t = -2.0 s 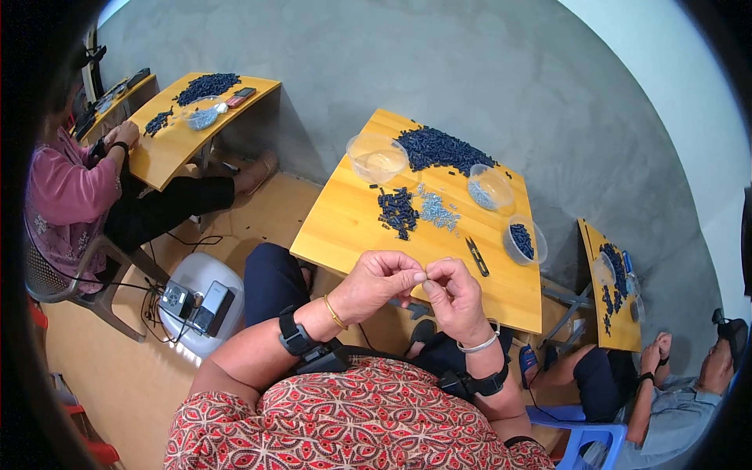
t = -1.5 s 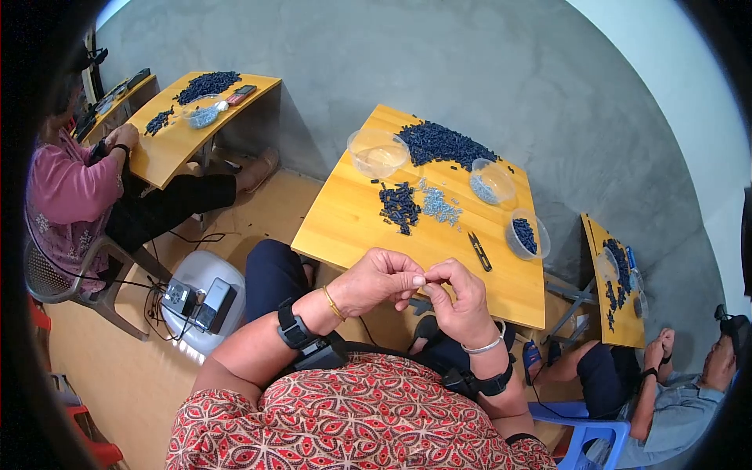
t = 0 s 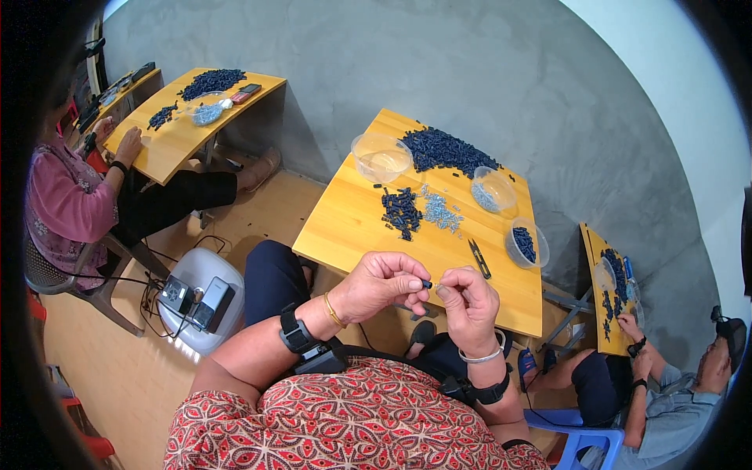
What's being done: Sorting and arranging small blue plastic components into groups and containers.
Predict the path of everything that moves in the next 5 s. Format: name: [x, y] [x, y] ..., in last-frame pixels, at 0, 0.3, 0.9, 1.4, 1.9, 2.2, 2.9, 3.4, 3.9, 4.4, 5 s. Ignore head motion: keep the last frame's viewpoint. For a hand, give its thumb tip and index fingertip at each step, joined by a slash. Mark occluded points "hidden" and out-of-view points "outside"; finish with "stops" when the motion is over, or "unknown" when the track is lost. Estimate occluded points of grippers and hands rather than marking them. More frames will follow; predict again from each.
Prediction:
dark blue plastic sleeve: [427, 284] [428, 286] [427, 285] [419, 274] [418, 274] [415, 272] [400, 272] [380, 251] [380, 250] [409, 259] [409, 260]
dark blue plastic plug: hidden hidden hidden hidden hidden hidden hidden [389, 228] [399, 232] [423, 260] [419, 259]
left hand: [413, 281]/[425, 280] [415, 280]/[425, 280] [416, 279]/[422, 281] [407, 267]/[415, 271] [405, 268]/[414, 271] [403, 266]/[412, 268] [396, 275]/[400, 277] [376, 257]/[379, 256] [376, 254]/[379, 252] [404, 265]/[411, 262] [402, 266]/[409, 262]
right hand: [440, 288]/[445, 284] [439, 288]/[444, 284] [436, 287]/[440, 286] [430, 284]/[429, 276] [434, 288]/[430, 275] [429, 298]/[424, 275] [412, 283]/[407, 272] [395, 234]/[397, 233] [403, 238]/[402, 234] [432, 262]/[430, 255] [426, 260]/[425, 256]

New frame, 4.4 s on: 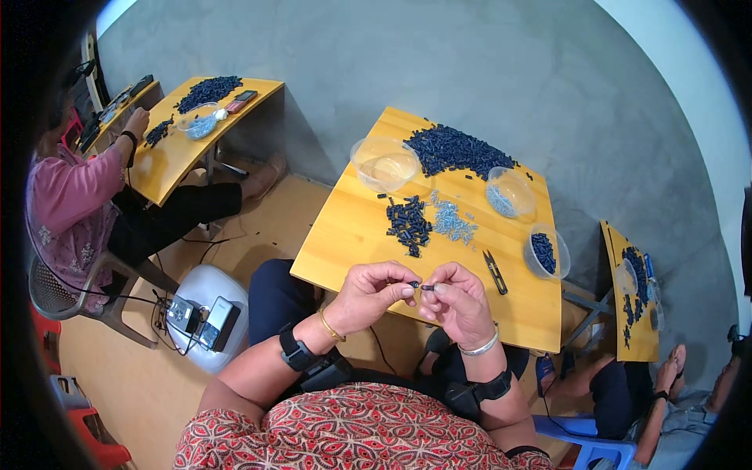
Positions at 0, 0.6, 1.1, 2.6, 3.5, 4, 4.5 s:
right hand: [438, 290]/[436, 283] [432, 288]/[431, 283] [428, 297]/[426, 292] [431, 295]/[431, 291] [427, 300]/[427, 298] [421, 295]/[420, 289] [421, 295]/[424, 291]

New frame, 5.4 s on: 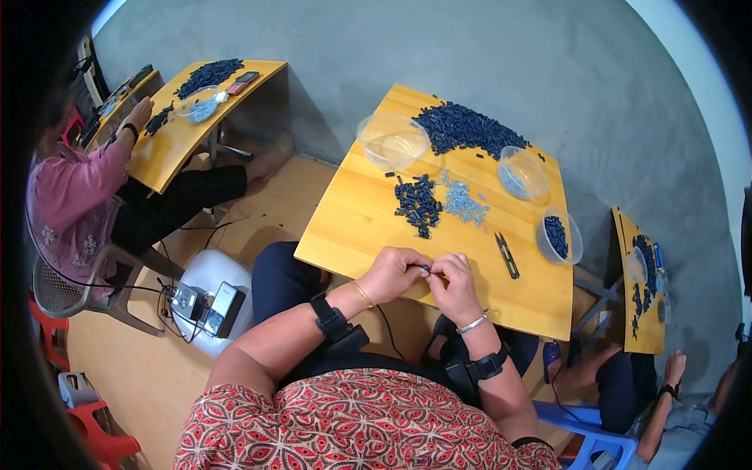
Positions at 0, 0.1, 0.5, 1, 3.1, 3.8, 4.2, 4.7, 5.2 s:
dark blue plastic sleeve: hidden hidden hidden hidden [426, 238] [423, 240] [431, 266] [447, 277] [448, 280]
small light blue insert: hidden hidden hidden hidden hidden hidden [468, 260] [468, 279] [458, 279]
left hand: [425, 273]/[427, 269] [423, 274]/[427, 267] [416, 277]/[418, 273] [414, 276]/[414, 277] [398, 253]/[401, 249] [419, 244]/[420, 243] [426, 273]/[430, 267] [440, 284]/[447, 279] [441, 287]/[448, 281]
right hand: [431, 278]/[433, 274] [433, 277]/[434, 275] [435, 251]/[436, 247] [428, 258]/[426, 256] [443, 248]/[442, 246] [460, 251]/[460, 247] [468, 261]/[469, 255] [475, 282]/[470, 278] [463, 283]/[467, 280]

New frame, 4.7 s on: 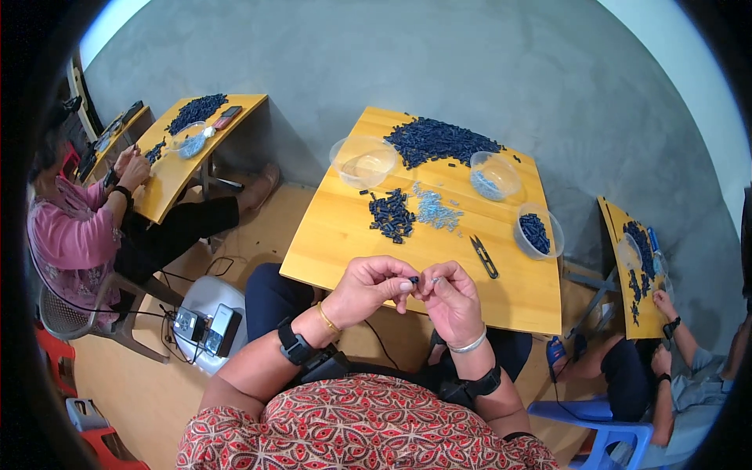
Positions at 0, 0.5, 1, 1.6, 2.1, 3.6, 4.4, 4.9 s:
dark blue plastic sleeve: [414, 280] [415, 282] [419, 287] [410, 280] [407, 281] [394, 262] [400, 245] [399, 280]
dark blue plastic plug: hidden hidden hidden hidden hidden hidden [439, 252] [419, 286]
left hand: [407, 287]/[414, 282] [408, 290]/[415, 284] [410, 291]/[417, 289] [405, 286]/[411, 286] [402, 285]/[405, 284] [389, 265]/[391, 265] [391, 248]/[398, 247] [387, 282]/[400, 278]
right hand: [441, 282]/[436, 279] [429, 284]/[433, 281] [424, 285]/[430, 285] [420, 288]/[421, 281] [423, 299]/[411, 280] [424, 234]/[421, 230] [443, 254]/[443, 251] [428, 290]/[428, 282]

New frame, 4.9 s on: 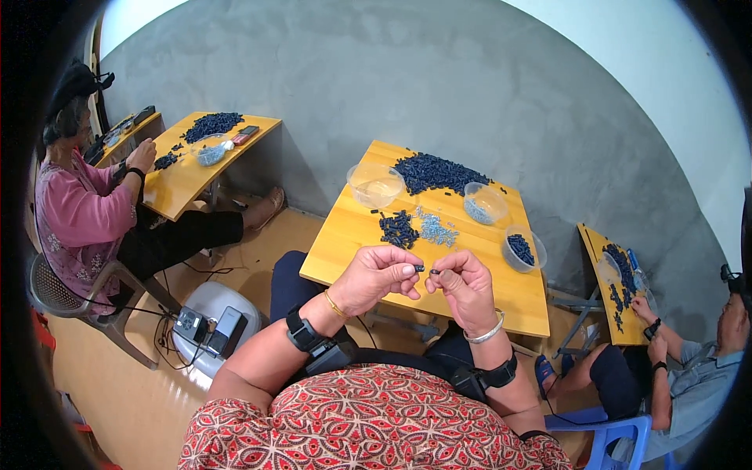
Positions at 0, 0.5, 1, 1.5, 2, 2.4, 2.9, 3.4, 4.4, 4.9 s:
dark blue plastic sleeve: [418, 268] [422, 274] [425, 282] [430, 281] [431, 278] [430, 280] [429, 283] [424, 291] stops
dark blue plastic plug: [435, 271] [432, 275] [433, 283] [438, 282] [442, 279] [438, 283] [438, 284] [430, 293] stops
left hand: [409, 268]/[418, 267] [413, 275]/[421, 273] [415, 283]/[423, 280] [419, 283]/[427, 278] [420, 281]/[427, 277] [419, 283]/[428, 282] [417, 285]/[426, 283] [411, 295]/[420, 288] [410, 286]/[420, 286] [409, 288]/[420, 286]
right hand: [442, 274]/[441, 268] [438, 280]/[438, 274] [437, 286]/[440, 284] [439, 286]/[443, 284] [452, 281]/[451, 276] [445, 285]/[446, 281] [446, 286]/[446, 283] [431, 295]/[438, 296] stops

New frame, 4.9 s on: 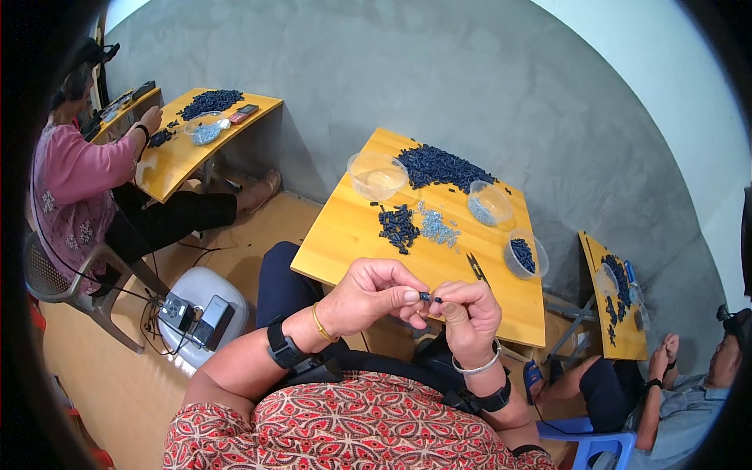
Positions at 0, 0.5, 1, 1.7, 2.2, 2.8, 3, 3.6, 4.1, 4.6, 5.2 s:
dark blue plastic sleeve: [424, 296] [424, 298] [423, 299] [419, 291] [415, 277] [417, 288] [416, 291] [416, 284] [418, 276] stops
dark blue plastic plug: [437, 300] [432, 301] [428, 303] [423, 292] [423, 280] [425, 289] [425, 295] [424, 288] [425, 281] [422, 282] [419, 279]

